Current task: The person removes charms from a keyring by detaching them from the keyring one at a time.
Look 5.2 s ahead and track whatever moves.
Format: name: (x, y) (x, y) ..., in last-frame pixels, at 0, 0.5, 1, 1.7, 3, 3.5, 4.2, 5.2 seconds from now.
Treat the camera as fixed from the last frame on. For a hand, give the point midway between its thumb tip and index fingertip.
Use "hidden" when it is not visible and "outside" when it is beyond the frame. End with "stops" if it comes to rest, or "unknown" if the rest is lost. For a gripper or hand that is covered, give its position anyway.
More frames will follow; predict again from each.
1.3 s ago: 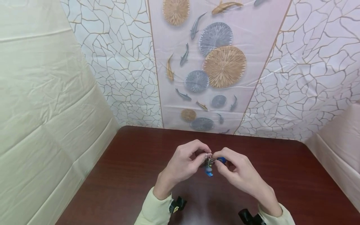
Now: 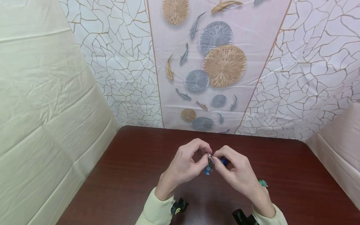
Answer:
keyring with bunch of charms: (210, 164) (210, 164) (213, 166) (212, 171) (211, 176) (211, 176) (210, 178) (214, 174)
bright blue charm with gold trim: (224, 161) (223, 161) (227, 160) (226, 163) (223, 166) (223, 166) (223, 168) (231, 166)
left hand: (213, 153) (213, 153) (218, 151) (215, 157) (214, 162) (214, 163) (213, 166) unknown
right hand: (216, 159) (216, 158) (220, 156) (218, 162) (216, 166) (216, 166) (216, 167) (222, 165)

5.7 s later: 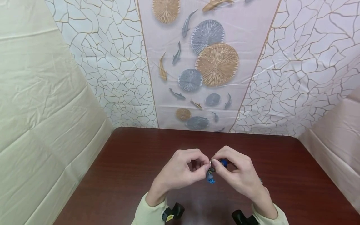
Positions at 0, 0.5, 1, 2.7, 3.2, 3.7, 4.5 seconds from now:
left hand: (210, 167) (206, 163) (211, 160) (214, 164) (215, 163) (213, 164) (208, 157)

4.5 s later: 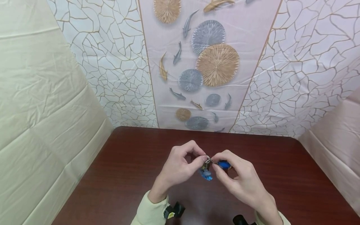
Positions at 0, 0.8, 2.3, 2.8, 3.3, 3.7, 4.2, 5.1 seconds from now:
keyring with bunch of charms: (206, 168) (207, 170) (210, 171) stops

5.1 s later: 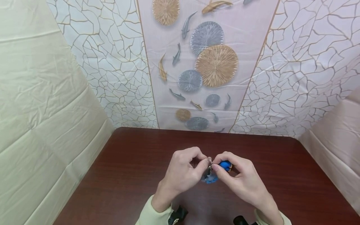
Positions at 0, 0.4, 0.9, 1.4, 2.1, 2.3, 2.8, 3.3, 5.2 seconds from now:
keyring with bunch of charms: (209, 172) (211, 172) (205, 166) (203, 165) (199, 162) (200, 162) (199, 161) (199, 164) (203, 165)
bright blue charm with gold trim: (226, 166) (228, 166) (228, 164) (236, 160) (241, 162) (241, 163) (240, 168) hidden (239, 182)
left hand: (210, 160) (214, 157) (208, 152) (207, 151) (203, 148) (203, 148) (202, 148) (203, 149) (207, 151)
right hand: (218, 167) (219, 166) (220, 166) (230, 161) (236, 162) (236, 162) (236, 169) (237, 176) unknown

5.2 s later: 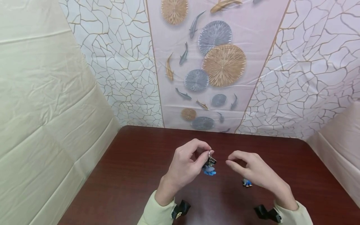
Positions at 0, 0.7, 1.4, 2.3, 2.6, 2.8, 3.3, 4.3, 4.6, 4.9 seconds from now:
keyring with bunch of charms: (210, 164) (210, 165) (209, 166) (210, 168) (213, 171) (210, 166) (209, 169) (214, 173) (216, 178) (217, 180)

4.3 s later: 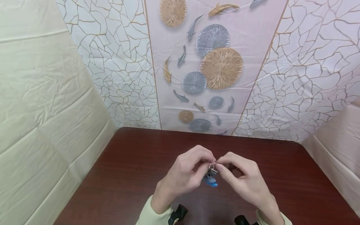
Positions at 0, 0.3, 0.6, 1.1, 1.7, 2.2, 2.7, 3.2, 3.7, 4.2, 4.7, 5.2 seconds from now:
keyring with bunch of charms: (212, 175) (213, 180) (215, 182) (215, 177) (214, 174) (217, 175) (218, 177) (215, 175) (216, 178) (217, 176) (219, 172) (219, 168)
left hand: (215, 161) (216, 168) (218, 169) (218, 166) (215, 163) (217, 164) (220, 166) (217, 164) (218, 165) (221, 161) (220, 161) (223, 164)
right hand: (219, 167) (221, 167) (222, 167) (224, 167) (222, 169) (224, 170) (225, 169) (222, 171) (221, 173) (224, 169) (224, 166) (226, 164)

